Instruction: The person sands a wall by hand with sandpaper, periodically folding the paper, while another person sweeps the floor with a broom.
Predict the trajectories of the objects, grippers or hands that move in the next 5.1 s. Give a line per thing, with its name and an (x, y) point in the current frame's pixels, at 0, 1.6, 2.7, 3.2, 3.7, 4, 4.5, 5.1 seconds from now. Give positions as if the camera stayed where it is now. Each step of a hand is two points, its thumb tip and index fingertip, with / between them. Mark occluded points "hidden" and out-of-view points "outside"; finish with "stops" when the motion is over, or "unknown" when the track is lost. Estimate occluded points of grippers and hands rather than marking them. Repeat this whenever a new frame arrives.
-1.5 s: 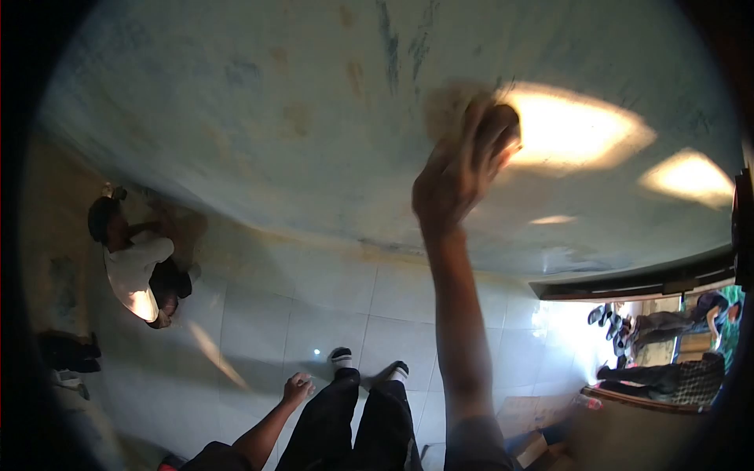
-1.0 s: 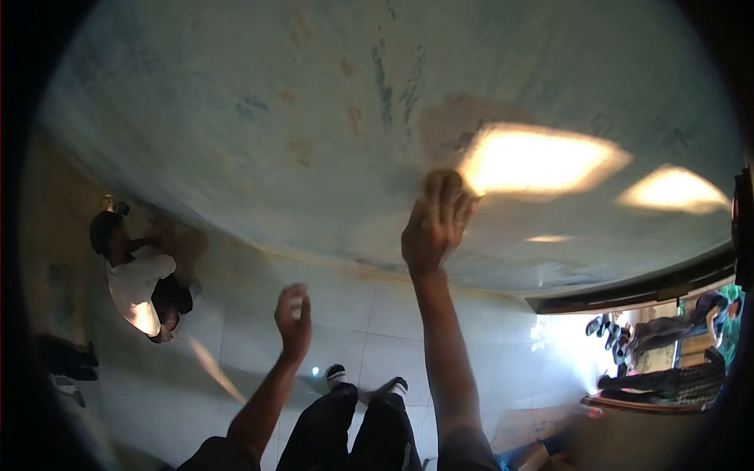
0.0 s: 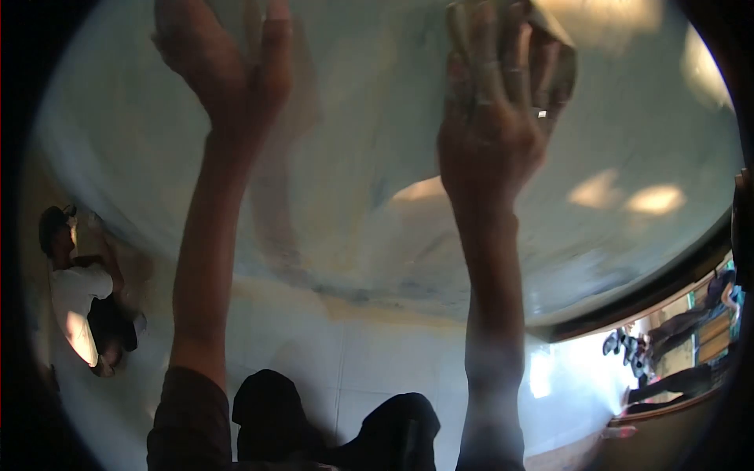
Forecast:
folded sheet of sandpaper: (518, 45) (353, 112) (330, 267) (379, 256) (440, 241) (381, 271) (369, 280) (358, 263)
left hand: (300, 1)/outside (237, 75)/(229, 9) (301, 13)/outside unknown
right hand: (468, 62)/(484, 16) (329, 149)/(327, 112) (332, 276)/(320, 260) unknown

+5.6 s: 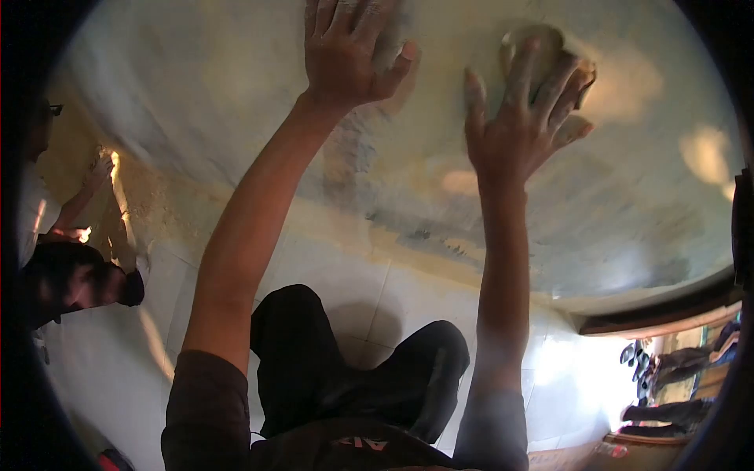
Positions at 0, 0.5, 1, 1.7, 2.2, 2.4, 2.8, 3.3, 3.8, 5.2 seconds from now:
folded sheet of sandpaper: (547, 65) (522, 77) (511, 77) (452, 105) (458, 136) (582, 69) (455, 154) (455, 147) (455, 138) hidden
left hand: (419, 42)/outside (393, 28)/outside (385, 20)/outside (402, 27)/outside (408, 28)/outside (400, 25)/outside (407, 28)/outside stops
right hand: (466, 76)/(524, 41) (453, 83)/(499, 44) (433, 104)/(466, 57) (435, 146)/(427, 108) (462, 162)/(439, 134) (510, 69)/(521, 25) (443, 187)/(439, 156) (562, 4)/outside (460, 157)/(445, 146) unknown

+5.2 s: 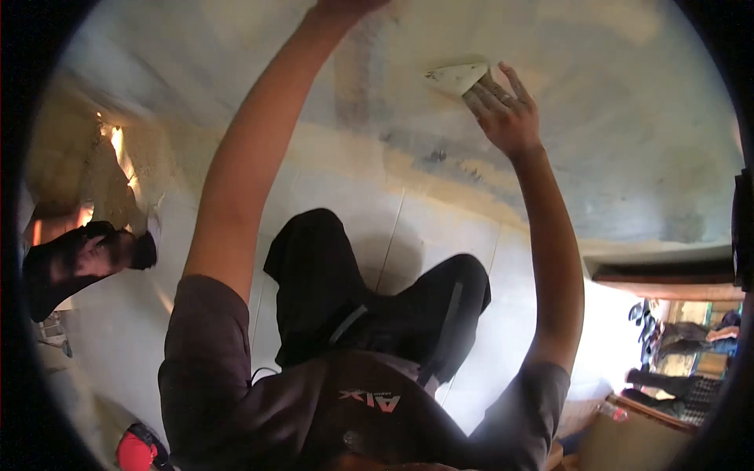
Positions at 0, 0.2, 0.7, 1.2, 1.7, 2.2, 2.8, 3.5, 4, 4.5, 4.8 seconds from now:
folded sheet of sandpaper: hidden outside (445, 113) (402, 245) (392, 254) (549, 96) outside outside outside outside outside

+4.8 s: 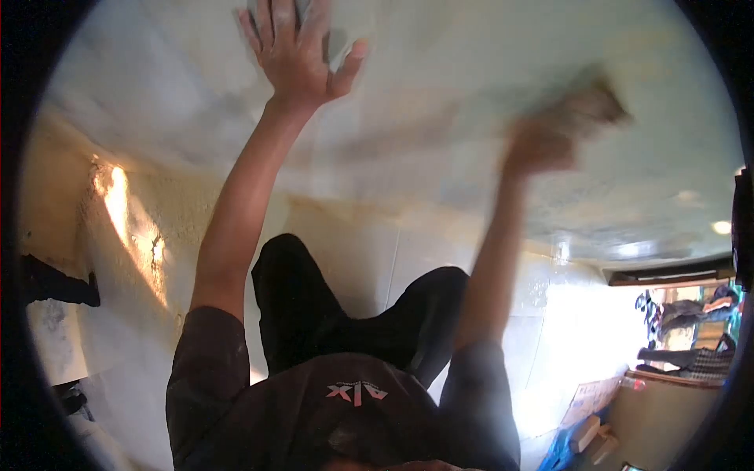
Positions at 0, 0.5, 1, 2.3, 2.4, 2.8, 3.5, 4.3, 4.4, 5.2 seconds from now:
folded sheet of sandpaper: (591, 104) (649, 91) outside (370, 156) (370, 157) (382, 139) (382, 140) (404, 34) (406, 95) (427, 89)
left hand: (369, 29)/outside (340, 223)/(339, 205) (359, 286)/(358, 271) (360, 275)/(359, 261) stops
right hand: (545, 114)/(574, 118) (601, 95)/(626, 87) outside (367, 162)/(367, 143) (364, 170)/(366, 151) (375, 148)/(380, 126) (375, 148)/(383, 124) (385, 89)/(381, 58) (397, 115)/(395, 89) (416, 109)/(414, 87)

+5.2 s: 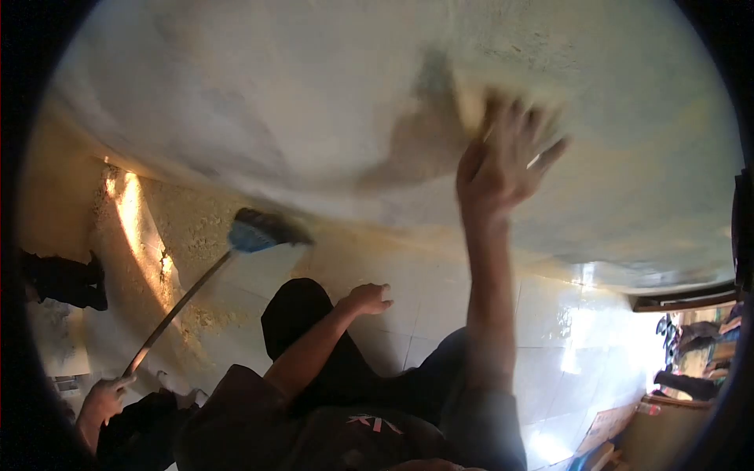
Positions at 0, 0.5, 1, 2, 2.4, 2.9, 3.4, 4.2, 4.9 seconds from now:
folded sheet of sandpaper: (501, 106) (471, 170) (444, 174) (494, 164) (516, 141) (496, 158) (467, 204) (539, 192) (519, 219)
left hand: (391, 304)/(386, 288) (395, 302)/(390, 287) (386, 318)/(382, 309) (383, 320)/(382, 303) (388, 316)/(385, 299) (382, 316)/(378, 302) (382, 311)/(382, 297) (394, 325)/(387, 307) (412, 291)/(419, 283)
right hand: (485, 130)/(486, 101) (449, 182)/(457, 168) (428, 196)/(437, 181) (477, 175)/(488, 153) (499, 151)/(517, 130) (486, 165)/(495, 144) (460, 203)/(463, 194) (513, 210)/(526, 199) (515, 223)/(522, 213)

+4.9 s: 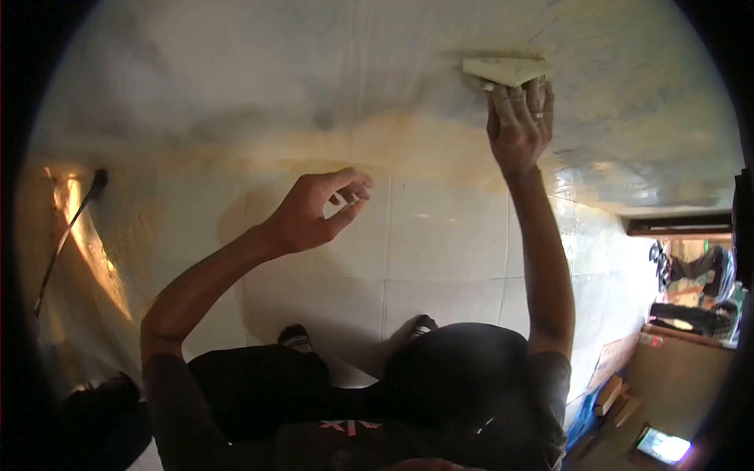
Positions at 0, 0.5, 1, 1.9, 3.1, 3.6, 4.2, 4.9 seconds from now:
folded sheet of sandpaper: (504, 72) (493, 66) (438, 150) (476, 168) (451, 151) (540, 81) (472, 108) (444, 148)
left hand: (355, 202)/(364, 187) (424, 120)/(421, 70) (442, 132)/(429, 141) (461, 157)/(455, 135) (462, 162)/(439, 138) (421, 56)/(407, 6) (416, 52)/outside (425, 50)/(442, 0)
right hand: (499, 78)/(508, 62) (487, 88)/(486, 76) (441, 180)/(447, 171) (479, 167)/(468, 159) (478, 139)/(457, 136) (518, 97)/(546, 82) (447, 121)/(460, 98) (429, 146)/(432, 123)

